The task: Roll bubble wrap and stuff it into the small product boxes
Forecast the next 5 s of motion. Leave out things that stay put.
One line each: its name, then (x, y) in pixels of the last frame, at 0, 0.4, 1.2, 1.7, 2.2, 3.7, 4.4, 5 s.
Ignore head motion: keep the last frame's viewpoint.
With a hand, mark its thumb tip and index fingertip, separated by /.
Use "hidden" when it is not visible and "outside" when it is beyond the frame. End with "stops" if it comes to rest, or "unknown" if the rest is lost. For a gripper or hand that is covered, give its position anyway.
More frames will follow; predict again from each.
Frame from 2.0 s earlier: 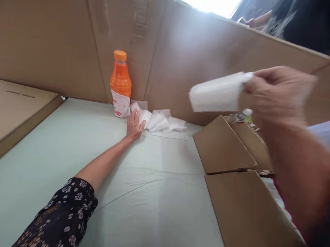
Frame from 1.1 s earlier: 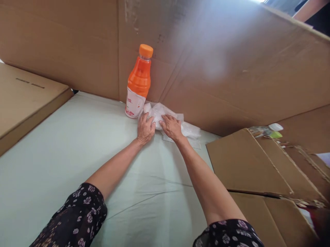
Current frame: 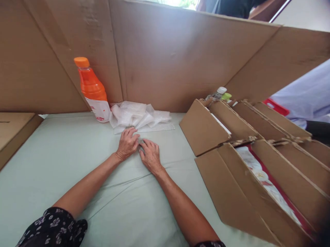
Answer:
small cardboard box with snack packets: (250, 192) (250, 192) (239, 197) outside (97, 216) (82, 122) (69, 124) (69, 124)
bubble wrap strip: hidden hidden hidden hidden hidden (130, 89) (115, 174) (116, 203)
left hand: (136, 138)/(139, 135) (145, 192)/(149, 179) outside (52, 238)/(56, 202) (45, 239)/(55, 226) (63, 145)/(54, 139) (103, 206)/(109, 186) (101, 210)/(105, 191)
right hand: (140, 150)/(139, 144) (155, 191)/(154, 176) (247, 229)/(253, 231) outside outside/(125, 216) (140, 86)/(138, 84) (126, 146)/(126, 143) unknown

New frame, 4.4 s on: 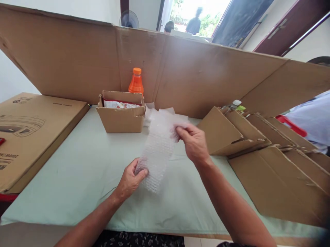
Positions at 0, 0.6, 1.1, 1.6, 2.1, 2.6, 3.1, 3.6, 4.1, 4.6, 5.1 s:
bubble wrap strip: (159, 148) (154, 170) (154, 170) (151, 166) (157, 158) (157, 158) (157, 158) (157, 158) (149, 178) (151, 165) (152, 164)
bubble wrap sheet: hidden (157, 127) (157, 127) (157, 128) (172, 126) (158, 160) (160, 180) (153, 171) (149, 182) (151, 170) (149, 169)
left hand: (148, 168)/(147, 159) (139, 176)/(140, 166) (139, 159)/(140, 153) (144, 150)/(148, 148) (150, 147)/(147, 135) (158, 165)/(156, 159) (125, 171)/(138, 161) (146, 200)/(142, 179) (146, 206)/(147, 196) (143, 177)/(147, 179) (141, 178)/(134, 161)

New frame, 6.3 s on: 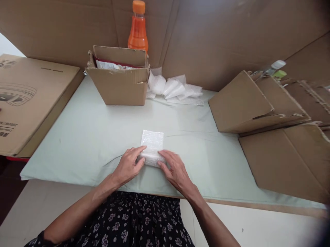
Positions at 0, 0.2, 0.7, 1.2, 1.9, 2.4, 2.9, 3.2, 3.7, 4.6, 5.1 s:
small cardboard box with snack packets: (120, 78) (120, 78) (120, 78) (120, 78) (122, 73) (123, 72) (156, 92) (131, 115) (132, 111) (73, 76) (41, 56)
bubble wrap strip: (152, 149) (152, 146) (146, 157) (156, 149) (115, 64) (121, 92) (126, 117) (126, 117) (126, 117) hidden hidden
bubble wrap sheet: (152, 154) (152, 150) (146, 157) (157, 150) (116, 65) (121, 92) (126, 117) (126, 117) (126, 117) hidden hidden
left hand: (143, 158)/(147, 148) (143, 151)/(145, 141) (143, 157)/(138, 142) (127, 122)/(127, 107) (110, 86)/(118, 85) (98, 85)/(86, 66) (130, 115)/(122, 98) (112, 149)/(100, 134) (115, 140)/(94, 113) unknown
right hand: (161, 162)/(157, 154) (157, 161)/(154, 153) (153, 161)/(152, 152) (157, 148)/(154, 148) (128, 66)/(126, 67) (157, 53)/(156, 57) (167, 109)/(168, 105) (153, 124)/(155, 113) (147, 124)/(150, 115) (116, 119)/(112, 108) (116, 119)/(111, 111)

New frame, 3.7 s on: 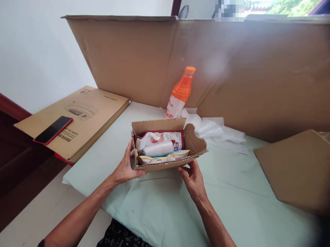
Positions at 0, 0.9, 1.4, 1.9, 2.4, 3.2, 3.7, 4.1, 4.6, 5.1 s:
small cardboard box with snack packets: (165, 146) (126, 107) (109, 90) stops
small cardboard box with white carton: (299, 170) (299, 170) (299, 170) (299, 170) (299, 170) (299, 170) (316, 178) (221, 154) (157, 138) (159, 113)
right hand: (179, 164)/(182, 154) (145, 148)/(145, 136) (145, 147)/(143, 138) (140, 156)/(142, 147) (195, 193)/(202, 183) outside outside (256, 216)/(255, 195) (182, 159)/(181, 150) (186, 141)/(183, 134)

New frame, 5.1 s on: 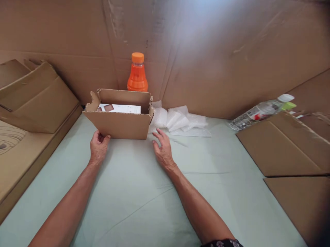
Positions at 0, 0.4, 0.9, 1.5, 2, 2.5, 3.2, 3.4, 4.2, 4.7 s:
small cardboard box with white carton: (120, 115) (121, 115) (120, 115) (118, 124) stops
bubble wrap strip: hidden (177, 119) (179, 122) (188, 166) (162, 187) (153, 190) (155, 176) (155, 174) (159, 185) (163, 196)
left hand: (110, 134)/(105, 129) (110, 136)/(105, 129) (107, 136)/(96, 127) (171, 213)/(168, 180) outside/(152, 233) (146, 243)/(143, 213) (137, 216)/(144, 202) (138, 213)/(148, 204) (146, 212)/(150, 197) (146, 204)/(151, 195)
right hand: (154, 142)/(150, 133) (166, 128)/(160, 121) (186, 131)/(186, 122) (241, 225)/(217, 175) (188, 159)/(186, 149) (171, 230)/(154, 210) (158, 214)/(155, 205) (159, 212)/(156, 209) (161, 220)/(156, 211) (165, 228)/(163, 213)

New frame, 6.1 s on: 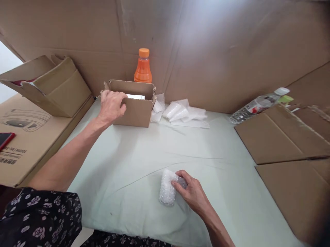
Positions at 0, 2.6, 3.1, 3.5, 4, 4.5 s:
small cardboard box with white carton: (130, 104) (119, 142) (115, 137) outside (4, 124) (1, 121)
bubble wrap strip: (169, 187) (145, 137) (145, 137) (145, 137) hidden hidden
left hand: (124, 105)/(127, 99) (86, 169)/(77, 153) (95, 171)/(89, 158) outside (17, 154)/outside (21, 157)/outside
right hand: (173, 181)/(174, 179) (152, 155)/(152, 146) (144, 149)/(147, 148) (49, 125)/(41, 117) (55, 120)/(56, 109) (57, 126)/(57, 110)

